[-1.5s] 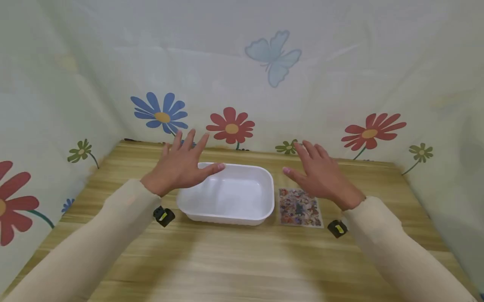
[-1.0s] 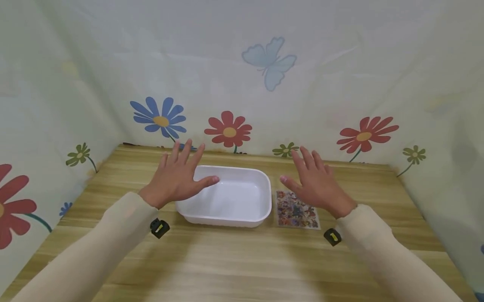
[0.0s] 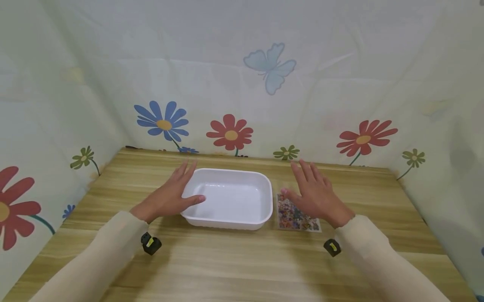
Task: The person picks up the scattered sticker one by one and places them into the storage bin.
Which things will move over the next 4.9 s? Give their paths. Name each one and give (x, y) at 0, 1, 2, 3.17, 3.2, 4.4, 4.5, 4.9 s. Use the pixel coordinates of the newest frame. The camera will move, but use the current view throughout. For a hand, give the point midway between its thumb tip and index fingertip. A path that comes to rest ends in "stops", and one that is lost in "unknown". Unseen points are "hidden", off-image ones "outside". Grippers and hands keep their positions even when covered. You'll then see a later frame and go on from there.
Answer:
right hand: (282, 175) (288, 180) (294, 191) (297, 206) (298, 206) (298, 203) (298, 202) (298, 196)

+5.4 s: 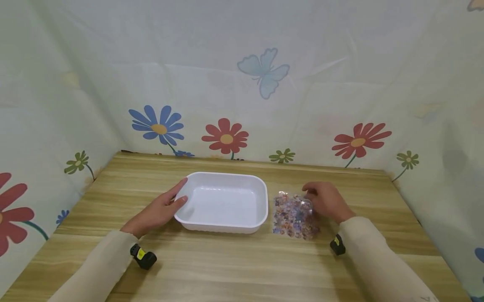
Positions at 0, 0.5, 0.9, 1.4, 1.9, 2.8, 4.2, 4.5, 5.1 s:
clear cartoon sticker sheet: (296, 215) (299, 213) (300, 212) (299, 213) (298, 206) (285, 202) (249, 200) (245, 200) (235, 203)
right hand: (299, 191) (303, 189) (304, 187) (300, 186) (300, 184) (285, 181) (256, 180) (251, 179) (242, 182)

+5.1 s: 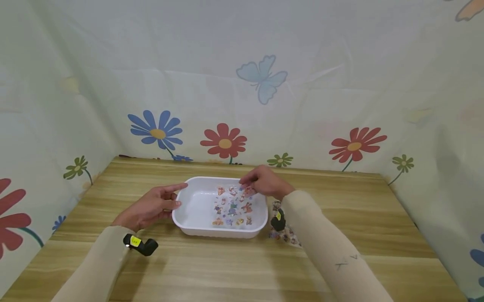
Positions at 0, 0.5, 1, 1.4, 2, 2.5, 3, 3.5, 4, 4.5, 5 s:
clear cartoon sticker sheet: (234, 206) (228, 209) (227, 210) stops
right hand: (241, 186) (234, 189) (232, 191) (233, 192) (234, 193) (234, 190) (236, 189) (240, 190) (244, 191) (252, 191) (264, 192)

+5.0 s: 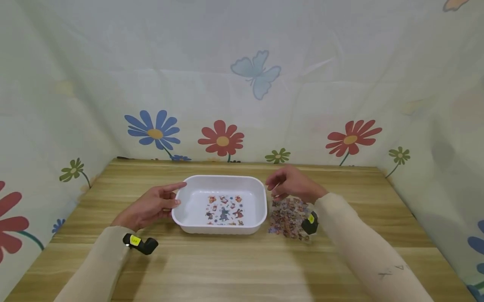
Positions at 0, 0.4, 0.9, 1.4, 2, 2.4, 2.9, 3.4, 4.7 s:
right hand: (264, 188) (272, 190) (286, 193) (297, 198) (297, 205) (296, 205) (296, 203) (297, 198) (300, 195)

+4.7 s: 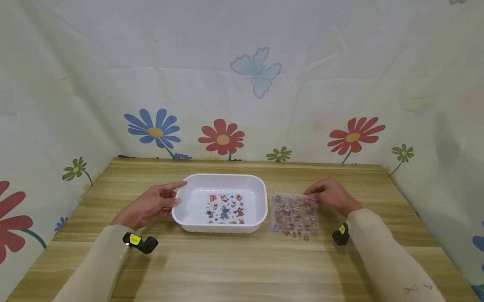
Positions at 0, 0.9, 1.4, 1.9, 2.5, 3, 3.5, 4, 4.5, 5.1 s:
clear cartoon sticker sheet: (295, 213) (298, 208) (298, 206) (296, 205) (290, 204) (285, 204) (280, 204) (277, 203) (273, 203) (266, 203)
right hand: (301, 194) (304, 188) (302, 185) (301, 184) (294, 184) (289, 183) (284, 183) (281, 182) (277, 182) (272, 181)

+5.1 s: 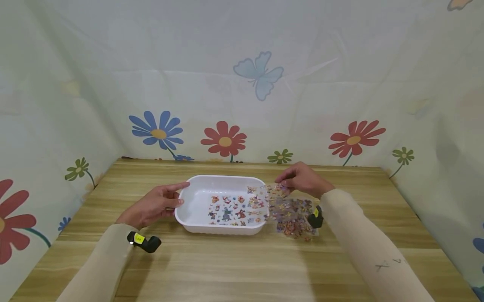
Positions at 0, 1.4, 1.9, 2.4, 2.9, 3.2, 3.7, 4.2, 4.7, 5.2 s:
clear cartoon sticker sheet: (268, 204) (245, 202) (235, 205) (229, 207) stops
right hand: (274, 182) (253, 182) (244, 184) (238, 190) (238, 191) (239, 188) (242, 187) (251, 185) (262, 185) (273, 187)

